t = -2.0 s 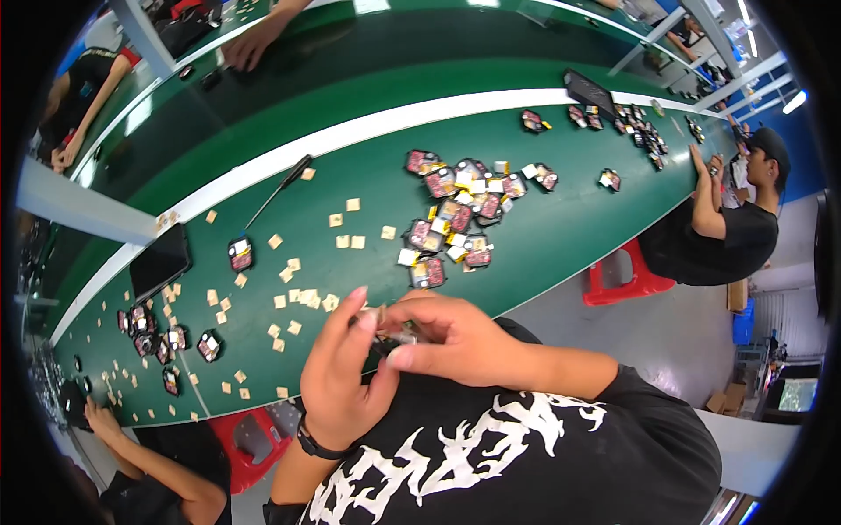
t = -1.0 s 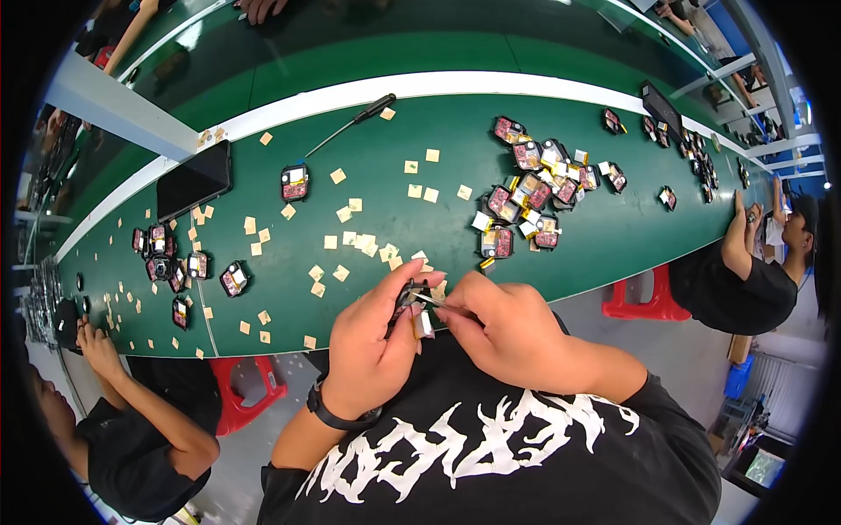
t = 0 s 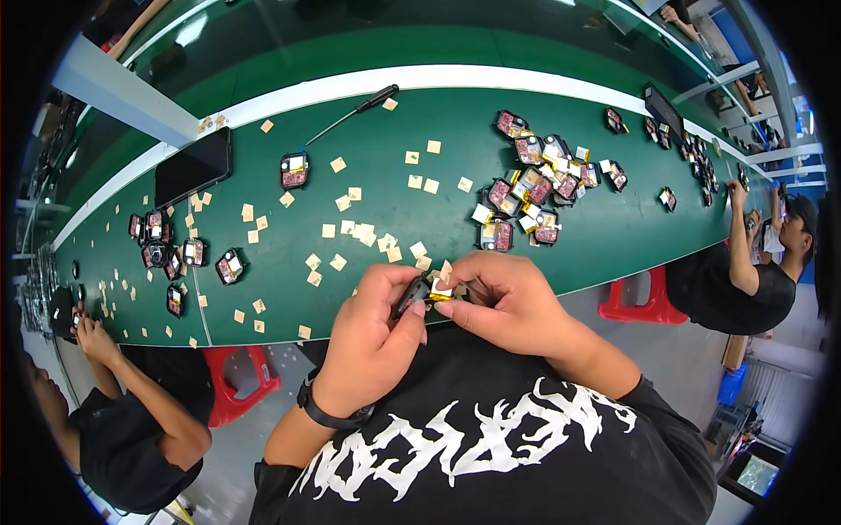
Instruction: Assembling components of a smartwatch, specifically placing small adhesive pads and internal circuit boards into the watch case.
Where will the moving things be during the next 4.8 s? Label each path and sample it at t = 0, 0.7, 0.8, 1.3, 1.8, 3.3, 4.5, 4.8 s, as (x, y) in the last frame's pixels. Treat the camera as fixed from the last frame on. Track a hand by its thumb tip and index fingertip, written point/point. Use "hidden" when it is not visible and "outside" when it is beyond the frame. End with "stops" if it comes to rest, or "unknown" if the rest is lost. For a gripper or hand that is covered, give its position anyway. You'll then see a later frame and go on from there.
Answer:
black smartwatch case with circuit board: (415, 295) (414, 292) (414, 290) (413, 293) (417, 302) (345, 290) (257, 258) (257, 258)
black smartwatch case with circuit board: (497, 235) (497, 235) (497, 235) (497, 235) (497, 235) (497, 235) (434, 290) (401, 293)
metal tweezers: (473, 291) (469, 286) (473, 284) (469, 285) (468, 275) (526, 275) (478, 280) (435, 292)
left hand: (419, 307)/(420, 278) (416, 300)/(418, 278) (419, 302)/(418, 277) (420, 307)/(423, 279) (420, 316)/(428, 284) (342, 309)/(332, 264) (432, 305)/(434, 271) (407, 299)/(406, 283)
right hand: (443, 313)/(444, 288) (439, 295)/(439, 291) (439, 294)/(436, 293) (430, 299)/(429, 300) (427, 294)/(438, 286) (496, 275)/(506, 248) (444, 301)/(451, 288) (450, 286)/(462, 308)

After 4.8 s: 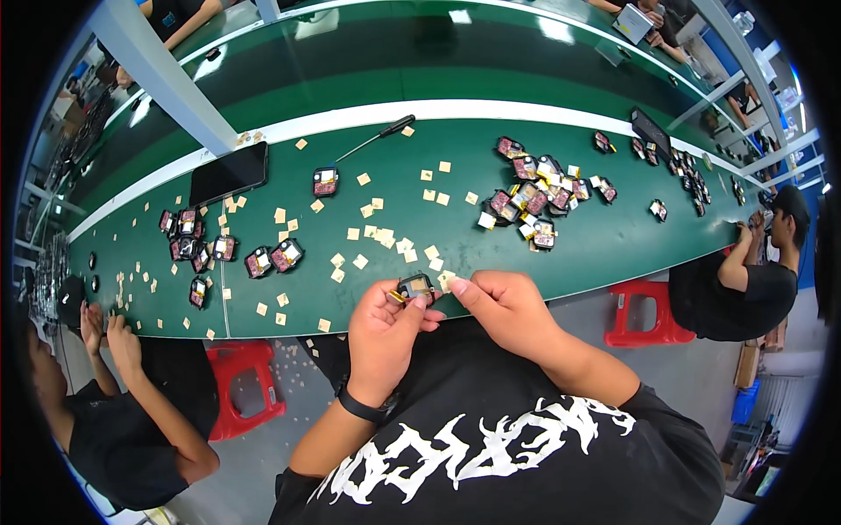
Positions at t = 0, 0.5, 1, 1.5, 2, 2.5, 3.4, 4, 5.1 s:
black smartwatch case with circuit board: (414, 289) (411, 269) (408, 276) (406, 302) (415, 295) (417, 285) (409, 291) (376, 289) (225, 281)
black smartwatch case with circuit board: (543, 236) (543, 236) (543, 236) (543, 236) (543, 236) (543, 236) (543, 236) (543, 236) (420, 279)
metal tweezers: (444, 290) (430, 276) (431, 282) (448, 284) (452, 280) (458, 289) (454, 267) (499, 270) (465, 261)
left hand: (419, 297)/(418, 285) (416, 281)/(406, 268) (413, 288)/(408, 283) (419, 312)/(400, 264) (421, 302)/(428, 293) (418, 292)/(426, 278) (415, 306)/(426, 284) (373, 299)/(372, 278) (430, 287)/(432, 258)
right hand: (457, 282)/(468, 306) (434, 290)/(441, 285) (435, 295)/(446, 286) (422, 300)/(431, 292) (440, 296)/(442, 287) (436, 295)/(442, 291) (420, 291)/(432, 288) (482, 280)/(486, 271) (453, 306)/(458, 264)

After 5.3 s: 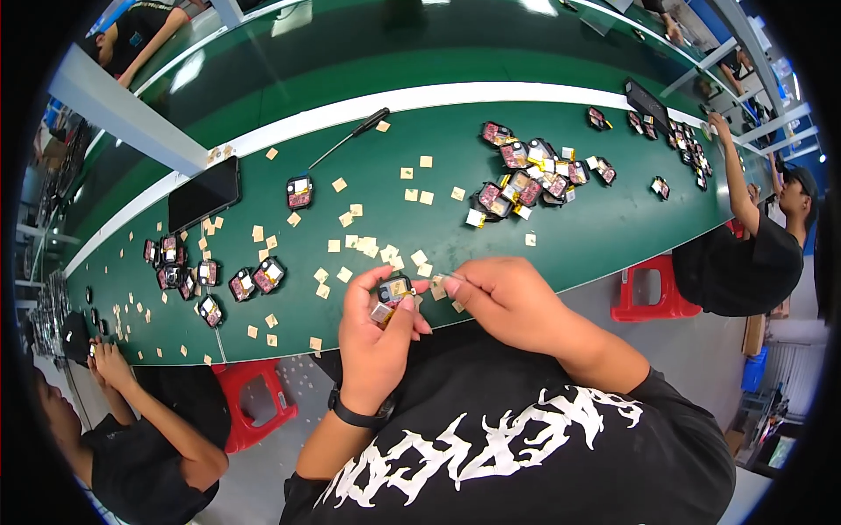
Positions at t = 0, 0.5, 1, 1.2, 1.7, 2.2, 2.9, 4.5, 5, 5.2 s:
black smartwatch case with circuit board: (396, 291) (400, 296) (400, 298) (406, 301) (397, 297) (411, 303) (413, 299) (421, 314) stops
metal tweezers: (440, 282) (426, 290) (425, 292) (437, 300) (464, 307) (469, 287) (472, 294) (460, 289) (479, 287) (485, 291)
left hand: (409, 300)/(396, 273) (407, 302)/(398, 273) (407, 305)/(404, 273) (411, 313)/(408, 278) (403, 306)/(396, 282) (416, 317)/(417, 283) (415, 305)/(414, 287) (422, 330)/(424, 300) (411, 322)/(412, 304) (410, 329)/(412, 296)
right hand: (448, 288)/(464, 295) (438, 305)/(444, 290) (435, 306)/(444, 295) (434, 315)/(441, 299) (440, 327)/(454, 308) (442, 307)/(442, 294) (446, 310)/(442, 298) (429, 313)/(443, 302) (453, 295)/(457, 301) (456, 300)/(463, 304)

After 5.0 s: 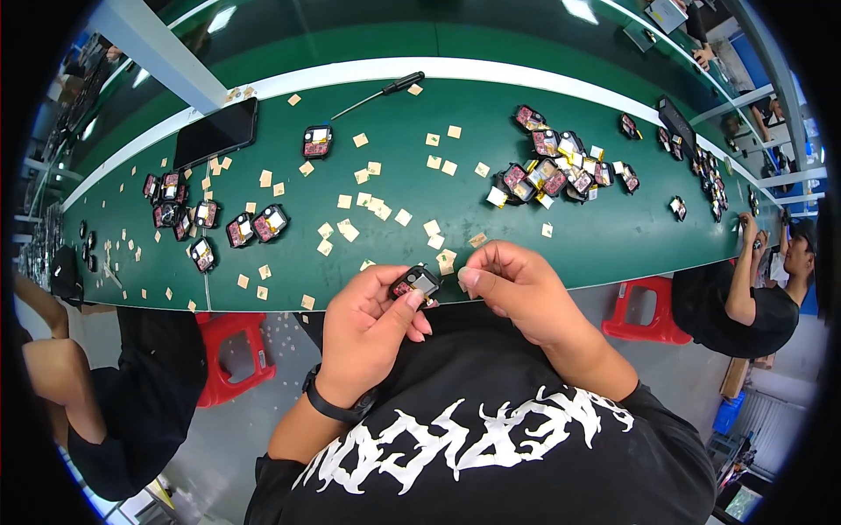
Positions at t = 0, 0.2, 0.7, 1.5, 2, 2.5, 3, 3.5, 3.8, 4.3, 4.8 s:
black smartwatch case with circuit board: (415, 285) (422, 284) (435, 280) (443, 286) (444, 297) (446, 306) (403, 291) (411, 300) (407, 306) (297, 275) (273, 266)
metal tweezers: (491, 269) (497, 274) (510, 317) (460, 315) (458, 328) (453, 339) (481, 299) (433, 328) (426, 331) (519, 213) (510, 208)
left hand: (415, 294)/(419, 276) (414, 301)/(421, 267) (417, 307)/(428, 264) (421, 312)/(441, 272) (421, 310)/(444, 277) (420, 315)/(444, 282) (388, 308)/(398, 271) (387, 324)/(412, 267) (381, 329)/(410, 276) (293, 295)/(297, 257) (264, 276)/(271, 243)
right hand: (464, 272)/(466, 280) (466, 278)/(472, 284) (473, 322)/(515, 323) (500, 318)/(495, 301) (497, 335)/(492, 316) (499, 351)/(500, 332) (513, 305)/(505, 283) (479, 336)/(465, 313) (468, 336)/(454, 319) (515, 230)/(520, 193) (529, 212)/(509, 184)

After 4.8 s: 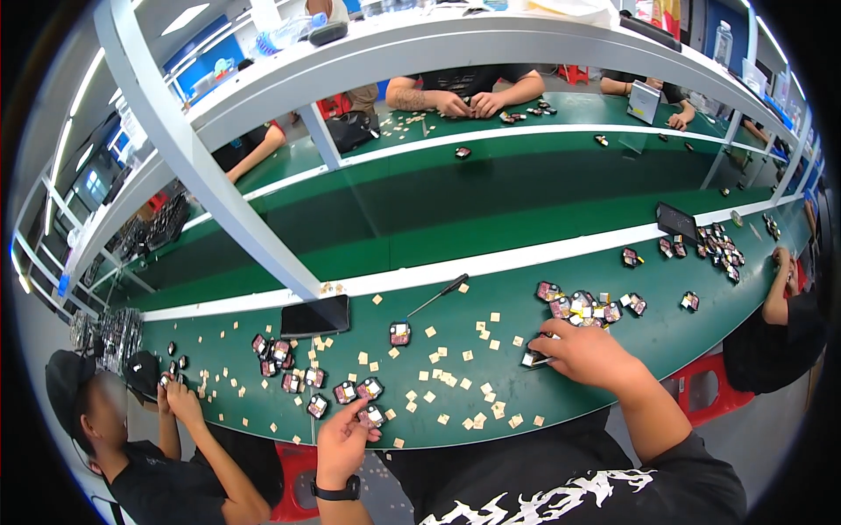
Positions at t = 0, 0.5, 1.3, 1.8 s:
black smartwatch case with circuit board: (372, 417) (359, 404) (381, 409) (381, 409)
black smartwatch case with circuit board: (539, 349) (534, 370) (548, 361) (578, 336)
metal tweezers: (541, 361) (539, 384) (588, 372) (616, 355)
left hand: (361, 424)/(365, 401) (353, 405)/(339, 390) (558, 363)/(557, 331) (578, 333)/(581, 312)
right hand: (556, 360)/(538, 344) (533, 390)/(525, 360) (587, 374)/(592, 385) (615, 367)/(620, 353)

